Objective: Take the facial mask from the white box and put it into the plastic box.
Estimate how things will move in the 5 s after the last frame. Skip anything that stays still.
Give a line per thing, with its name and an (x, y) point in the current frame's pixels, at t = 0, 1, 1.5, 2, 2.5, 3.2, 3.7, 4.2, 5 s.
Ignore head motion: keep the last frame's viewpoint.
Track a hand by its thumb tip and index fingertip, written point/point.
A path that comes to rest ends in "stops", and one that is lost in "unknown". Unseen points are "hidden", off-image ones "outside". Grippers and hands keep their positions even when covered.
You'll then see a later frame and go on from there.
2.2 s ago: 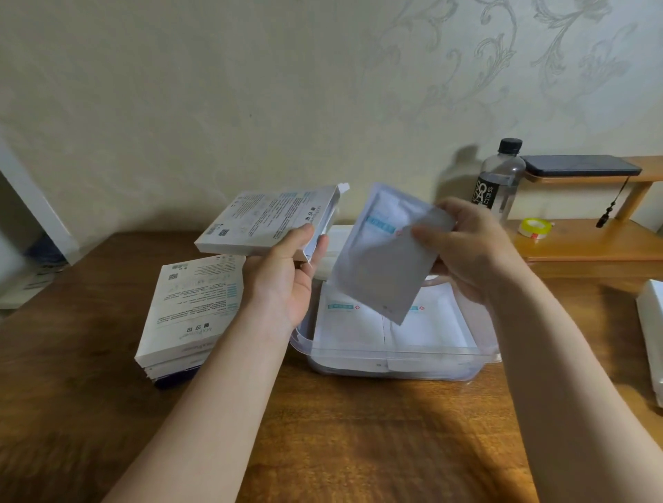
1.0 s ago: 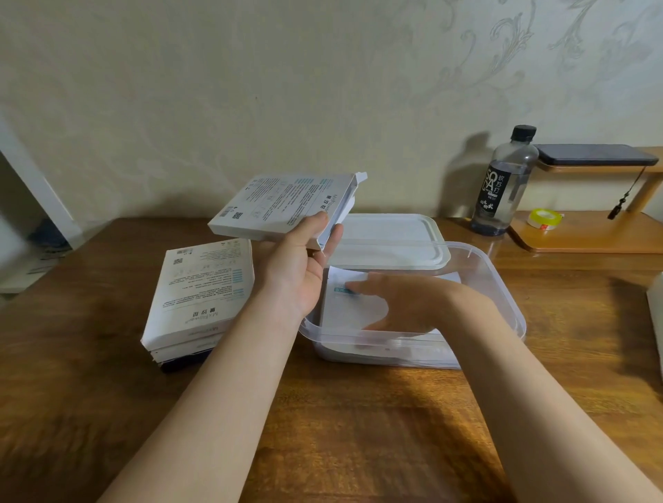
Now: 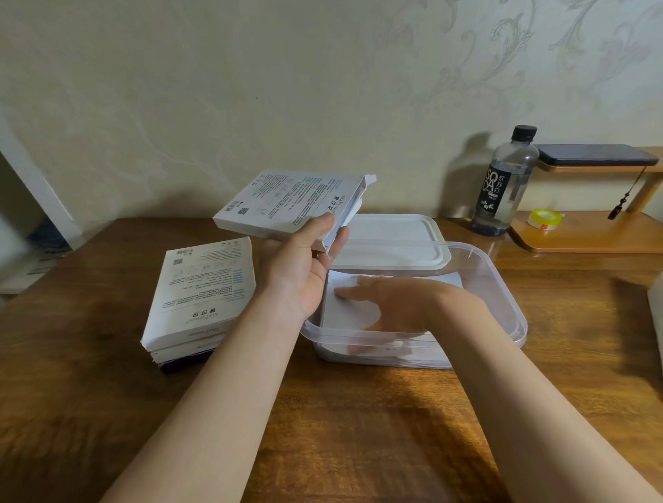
white cardboard mask box: (293, 204) (295, 204) (322, 196) (325, 198) (333, 197) (299, 200) (321, 206) (299, 205) (309, 208)
white facial mask sachet: hidden hidden hidden hidden hidden (368, 222) (373, 224) (379, 216) (428, 198)
left hand: (333, 219)/(307, 199) (335, 220)/(309, 201) (356, 222)/(335, 194) (361, 227)/(346, 200) (373, 234)/(365, 207) (343, 226)/(323, 202) (361, 222)/(346, 204) (342, 227)/(324, 205) (343, 225)/(323, 205)
right hand: (346, 342)/(333, 282) (366, 330)/(354, 274) (380, 219)/(379, 225) (379, 218)/(371, 220) (370, 229)/(379, 226) (378, 224)/(386, 225) (369, 220)/(376, 237) (413, 213)/(411, 222) (456, 194)/(455, 180)

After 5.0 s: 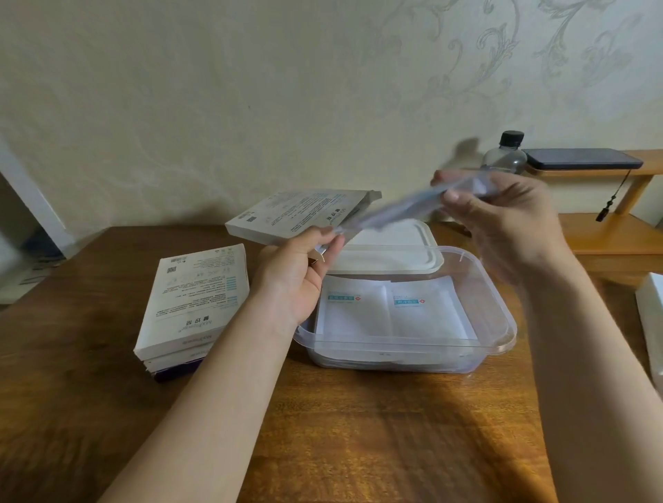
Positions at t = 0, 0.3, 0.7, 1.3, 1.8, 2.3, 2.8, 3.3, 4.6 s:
white cardboard mask box: (300, 215) (296, 212) (299, 212) (300, 213) (300, 212) (301, 213) (302, 213) (303, 213) (326, 216)
white facial mask sachet: (416, 204) (427, 235) (427, 288) (422, 316) (418, 316) (418, 317) (415, 317) (411, 318) (425, 318)
right hand: (444, 200)/(442, 187) (440, 218)/(449, 202) (426, 259)/(419, 233) (406, 336)/(394, 287) (407, 344)/(390, 280) (412, 349)/(389, 291) (400, 359)/(382, 285) (400, 362)/(383, 292) (381, 225)/(374, 207)

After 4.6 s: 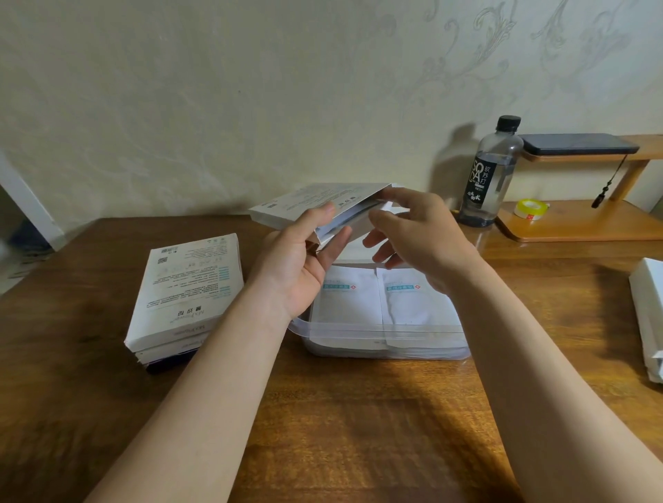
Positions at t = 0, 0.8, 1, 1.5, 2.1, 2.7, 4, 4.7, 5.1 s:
white cardboard mask box: (319, 203) (319, 205) (314, 203) (297, 194) (267, 194) (275, 194) (280, 192) stops
white facial mask sachet: hidden (351, 224) (358, 221) (368, 206) (408, 211) (356, 286) (344, 300) stops
left hand: (332, 206)/(319, 198) (338, 218)/(326, 199) (341, 224)/(327, 202) (334, 216)/(315, 194) (313, 213)/(291, 197) (321, 220)/(295, 197) stops
right hand: (376, 211)/(368, 193) (368, 222)/(368, 219) (375, 215)/(373, 212) (401, 188)/(399, 184) (445, 161)/(451, 164) (366, 254)/(359, 237) (324, 327)/(315, 265) (342, 316)/(332, 259) (351, 331)/(340, 273)

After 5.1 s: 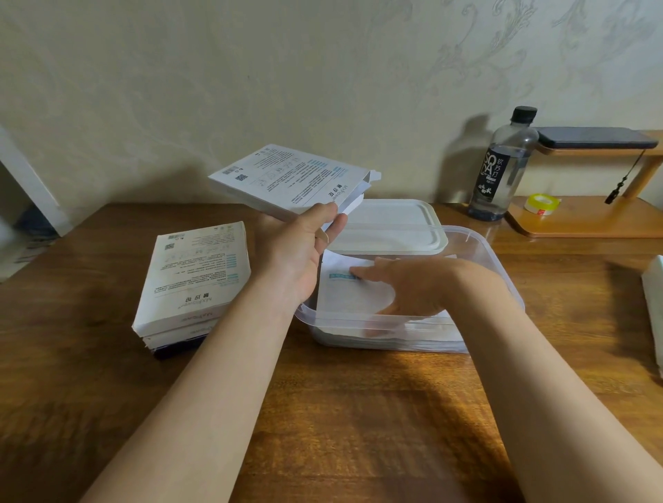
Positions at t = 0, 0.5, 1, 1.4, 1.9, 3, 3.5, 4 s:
white cardboard mask box: (292, 179) (293, 180) (301, 176) (318, 176) (298, 180) (291, 184) (312, 189) (311, 188)
white facial mask sachet: hidden hidden hidden hidden (367, 201) (437, 177) (441, 249) (437, 273)
left hand: (334, 212)/(304, 184) (334, 212)/(310, 185) (343, 216)/(320, 179) (355, 217)/(342, 180) (342, 208)/(326, 182) (329, 204)/(311, 186) (326, 191)/(312, 186) (330, 196)/(313, 183)
right hand: (359, 322)/(349, 263) (339, 317)/(330, 262) (358, 216)/(360, 224) (370, 204)/(370, 212) (388, 199)/(386, 204) (470, 144)/(474, 137) (452, 202)/(444, 194) (443, 235)/(429, 222)

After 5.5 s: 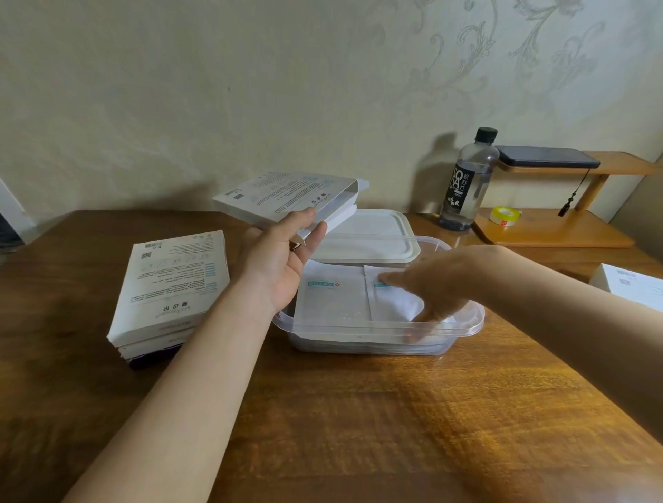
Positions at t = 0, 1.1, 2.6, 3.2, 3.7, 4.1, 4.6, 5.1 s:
white cardboard mask box: (288, 197) (288, 197) (288, 197) (289, 198) (289, 196) (301, 182) (278, 179) (266, 182)
white facial mask sachet: (403, 300) (401, 300) (411, 269) (398, 301) stops
left hand: (314, 213)/(293, 194) (316, 215)/(294, 194) (317, 215)/(294, 195) (318, 216)/(297, 196) (317, 217)/(295, 195) (344, 225)/(318, 194) (324, 231)/(299, 196) (308, 219)/(289, 189)
right hand: (408, 333)/(376, 275) (399, 328)/(375, 282) (324, 323)/(309, 268) (397, 329)/(369, 267) (391, 327)/(373, 272) (354, 223)/(343, 230) (366, 232)/(355, 229) (371, 225)/(361, 199)

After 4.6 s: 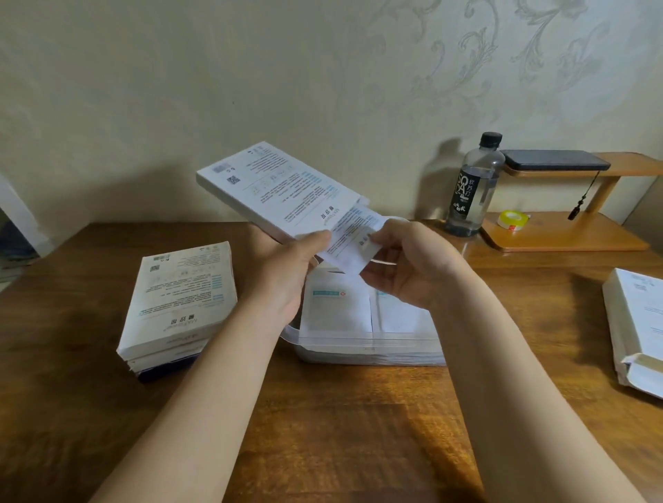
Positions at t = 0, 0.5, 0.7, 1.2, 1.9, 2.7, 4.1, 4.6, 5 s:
white cardboard mask box: (282, 191) (269, 194) (253, 194) (249, 193) (258, 195) (263, 194) (265, 195) (282, 190) (438, 195)
white facial mask sachet: (354, 238) (353, 227) (367, 207) (346, 291) (340, 306) (336, 307) (347, 310) stops
left hand: (328, 241)/(303, 207) (311, 230)/(293, 201) (301, 226)/(276, 199) (302, 224)/(270, 200) (309, 229)/(276, 206) (311, 231)/(280, 206) (312, 232)/(280, 208) (319, 231)/(296, 199) (435, 240)/(444, 200)
right hand: (370, 242)/(359, 239) (375, 235)/(364, 209) (390, 207)/(390, 199) (364, 270)/(356, 256) (344, 312)/(346, 258) (328, 329)/(323, 279) (375, 338)/(363, 276) (374, 301)/(378, 247) (519, 187)/(505, 200)

